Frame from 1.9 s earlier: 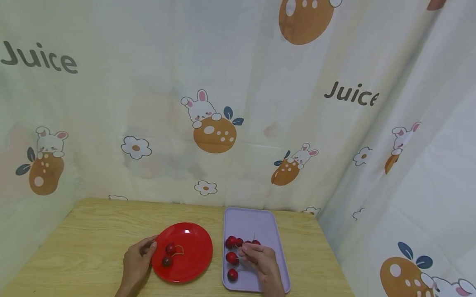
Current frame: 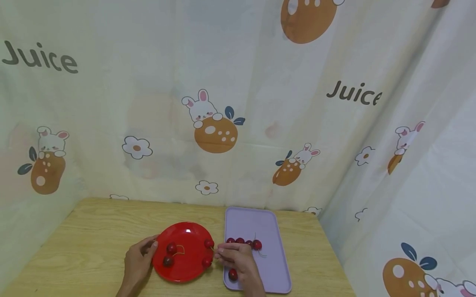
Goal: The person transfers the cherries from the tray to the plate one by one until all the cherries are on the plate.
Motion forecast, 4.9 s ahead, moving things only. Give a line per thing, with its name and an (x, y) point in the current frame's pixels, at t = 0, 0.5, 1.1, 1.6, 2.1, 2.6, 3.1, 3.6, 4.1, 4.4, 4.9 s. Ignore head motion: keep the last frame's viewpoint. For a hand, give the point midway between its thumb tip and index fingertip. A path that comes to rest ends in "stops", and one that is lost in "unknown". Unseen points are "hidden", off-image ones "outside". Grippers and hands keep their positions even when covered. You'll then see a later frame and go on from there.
pair of bright red cherries: (208, 253) (202, 255) (195, 257) (191, 257) (189, 257) (186, 256) stops
right hand: (226, 245) (219, 246) (212, 246) (208, 247) (204, 246) (203, 245) (199, 247) (199, 246) (211, 241) (224, 238) (248, 240)

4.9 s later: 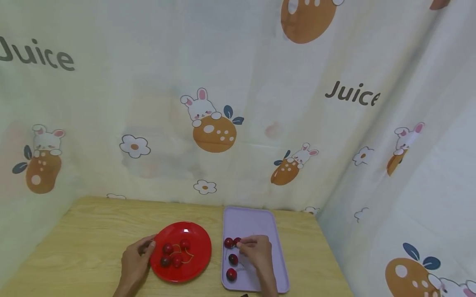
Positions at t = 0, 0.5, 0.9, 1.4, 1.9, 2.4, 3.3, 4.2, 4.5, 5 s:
right hand: (246, 240) (260, 248) (261, 254) (257, 255) (255, 258) (254, 258) (250, 257) stops

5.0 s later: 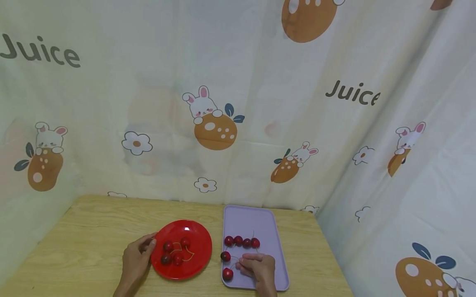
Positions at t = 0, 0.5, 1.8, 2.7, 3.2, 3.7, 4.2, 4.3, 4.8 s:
pair of dark red cherries: (227, 266) (227, 264) (226, 260) (217, 253) (211, 254) (208, 253) (206, 253) stops
right hand: (248, 254) (250, 252) (248, 250) (241, 245) (235, 245) (232, 245) (229, 244) stops

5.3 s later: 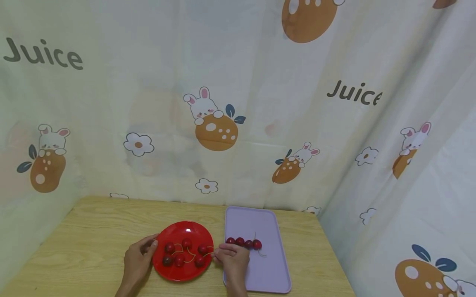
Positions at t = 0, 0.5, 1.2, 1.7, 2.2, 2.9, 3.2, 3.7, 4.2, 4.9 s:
right hand: (225, 245) (223, 244) (219, 244) (215, 244) (216, 244) (231, 241) (247, 239) (265, 240) (271, 248) (270, 249)

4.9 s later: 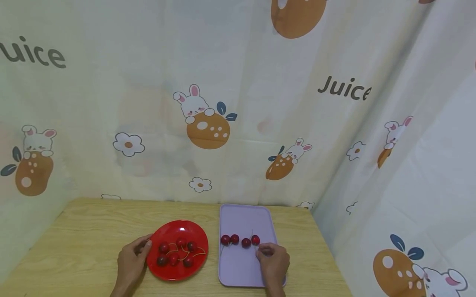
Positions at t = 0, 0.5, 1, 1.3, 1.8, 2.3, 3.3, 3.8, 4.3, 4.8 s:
single red cherry: (255, 240) (259, 239) (259, 244) (259, 245) (258, 245) (255, 244) (249, 241) (245, 241) (243, 240) (238, 241)
right hand: (265, 245) (268, 241) (271, 239) (272, 237) (275, 237) (272, 237) (266, 234) (262, 235) (259, 234) (255, 235)

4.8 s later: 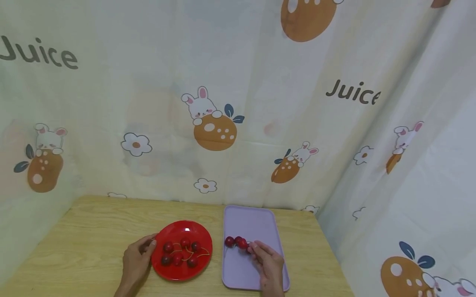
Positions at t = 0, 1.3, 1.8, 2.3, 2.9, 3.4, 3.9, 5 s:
single red cherry: (242, 243) (223, 243) (218, 242) (212, 243) (208, 244) (205, 244) stops
right hand: (260, 238) (241, 238) (236, 237) (229, 237) (225, 238) (221, 240) (219, 240) (245, 236)

